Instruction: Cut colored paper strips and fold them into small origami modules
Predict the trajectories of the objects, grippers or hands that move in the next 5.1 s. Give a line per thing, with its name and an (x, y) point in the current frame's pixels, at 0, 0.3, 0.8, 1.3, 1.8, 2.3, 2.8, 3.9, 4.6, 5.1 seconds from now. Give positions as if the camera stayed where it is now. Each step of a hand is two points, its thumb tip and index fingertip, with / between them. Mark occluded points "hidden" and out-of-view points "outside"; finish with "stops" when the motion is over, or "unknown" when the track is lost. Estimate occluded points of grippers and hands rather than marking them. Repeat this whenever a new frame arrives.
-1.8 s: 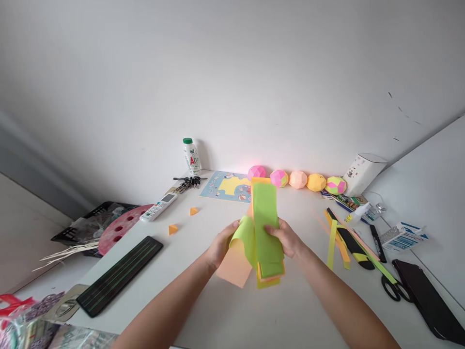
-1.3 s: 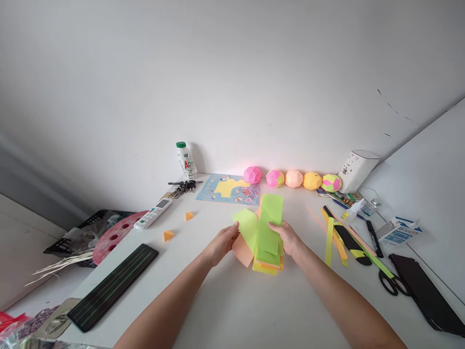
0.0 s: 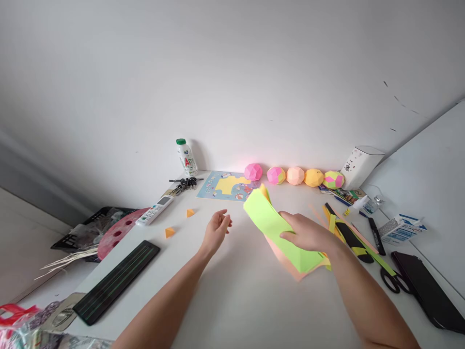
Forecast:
stack of colored paper strips: (283, 236) (267, 242) (270, 244) (276, 245) (271, 241) (271, 236) (234, 212) (233, 208) (228, 211) (228, 211)
bunch of thin paper offcuts: (336, 230) (336, 230) (336, 230) (336, 230) (336, 230) (336, 230) (336, 230) (333, 223) (334, 227) (259, 325)
left hand: (230, 216)/(230, 211) (213, 214)/(231, 206) (246, 241)/(247, 228) (252, 248)/(251, 221) (250, 240)/(249, 223) (248, 237)/(248, 230) (223, 220)/(216, 214) (230, 228)/(227, 217) (232, 223)/(229, 213) (288, 296)/(299, 286)
right hand: (280, 234)/(274, 226) (281, 241)/(269, 240) (310, 257)/(296, 233) (301, 258)/(299, 236) (295, 245)/(296, 228) (297, 242)/(295, 234) (323, 236)/(324, 226) (315, 233)/(325, 224) (348, 234)/(341, 232) (282, 288)/(268, 295)

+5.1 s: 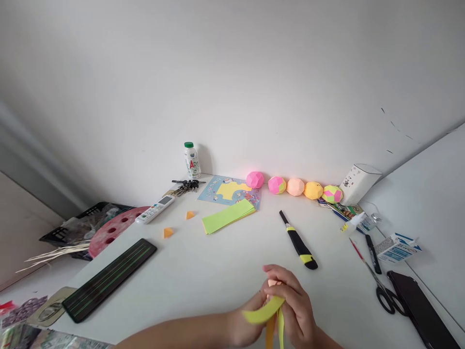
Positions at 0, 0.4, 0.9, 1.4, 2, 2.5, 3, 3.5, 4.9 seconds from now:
bunch of thin paper offcuts: (272, 306) (285, 305) (276, 288) (287, 282) (276, 269) (277, 276) (278, 267) (296, 256) hidden
left hand: (283, 306)/(294, 298) (283, 328)/(301, 316) (267, 291)/(279, 292) (282, 310)/(293, 305) (277, 287)/(284, 281) (288, 310)/(290, 310) (274, 287)/(270, 297) (258, 252)/(262, 253) (254, 252)/(258, 252)
right hand: (279, 297)/(264, 303) (287, 289)/(284, 309) (266, 296)/(255, 276) (288, 265)/(280, 271) (285, 269)/(274, 256) (284, 265)/(283, 271) (268, 290)/(261, 277) (296, 255)/(289, 249) unknown

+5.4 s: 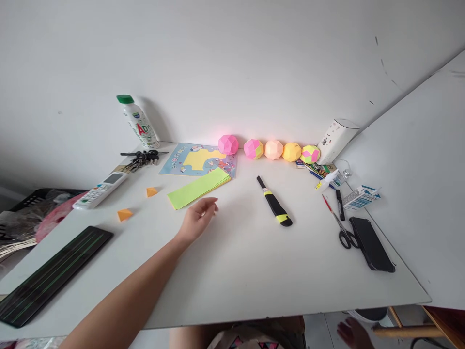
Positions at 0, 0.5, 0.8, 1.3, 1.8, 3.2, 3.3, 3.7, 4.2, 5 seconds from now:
stack of colored paper strips: (199, 188) (203, 185) (217, 195) (242, 211) stops
black and yellow utility knife: (276, 207) (276, 207) (274, 200) (298, 212) (308, 214) (312, 216) (311, 215) (310, 215) (306, 214) (322, 202)
left hand: (213, 205)/(217, 202) (199, 199)/(190, 185) (207, 208)/(206, 191) (226, 224)/(228, 202) stops
right hand: (341, 303)/(343, 322) (287, 273)/(277, 274) (279, 208)/(276, 199) (302, 200)/(294, 208) (308, 197)/(302, 208) (305, 199)/(303, 207) (305, 200)/(303, 205) (307, 199)/(302, 201) (301, 210)/(300, 204) (316, 204)/(316, 197)

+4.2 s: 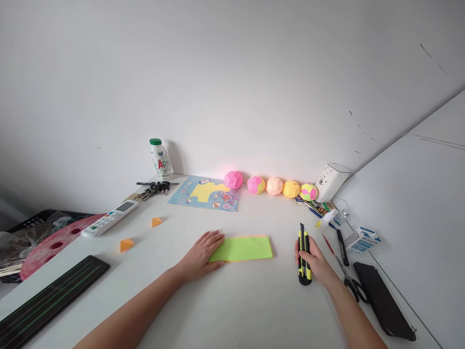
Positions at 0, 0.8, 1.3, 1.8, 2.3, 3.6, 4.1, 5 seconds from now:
stack of colored paper strips: (240, 248) (240, 248) (248, 249) (284, 236) stops
black and yellow utility knife: (304, 256) (322, 242) (334, 259) stops
single green paper strip: hidden hidden hidden hidden hidden (232, 286) (234, 282) (246, 288)
left hand: (222, 263)/(227, 239) (224, 263)/(228, 239) (233, 262)/(237, 239) (267, 238)/(272, 226) (253, 267)/(260, 246) (240, 270)/(250, 269) (237, 265)/(249, 263) (247, 282)/(257, 275)
right hand: (299, 250)/(298, 244) (315, 245)/(314, 236) (262, 259)/(260, 239) (295, 248)/(294, 236) (299, 247)/(298, 240) (252, 299)/(247, 299) (250, 304)/(237, 303) (254, 273)/(257, 269)

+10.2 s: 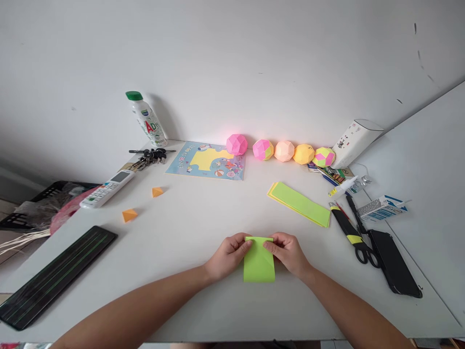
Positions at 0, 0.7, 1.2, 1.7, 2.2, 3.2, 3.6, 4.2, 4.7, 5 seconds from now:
single green paper strip: (259, 260) (259, 260) (259, 260) (259, 259) (258, 260) (255, 271) (257, 266) (273, 245) (271, 246) (270, 248)
left hand: (253, 240)/(258, 246) (254, 241)/(258, 246) (254, 242)/(257, 247) (253, 242)/(258, 245) (253, 241)/(256, 246) (259, 248)/(258, 256) (260, 248)/(258, 259) (260, 246)/(254, 255) (257, 246)/(254, 252) (261, 250)/(253, 258)
right hand: (265, 245)/(267, 248) (265, 244)/(267, 248) (265, 244)/(266, 247) (265, 243)/(265, 247) (266, 244)/(264, 246) (260, 247)/(259, 252) (266, 240)/(266, 247) (285, 224)/(284, 230) (285, 225)/(283, 231) (285, 227)/(283, 233)

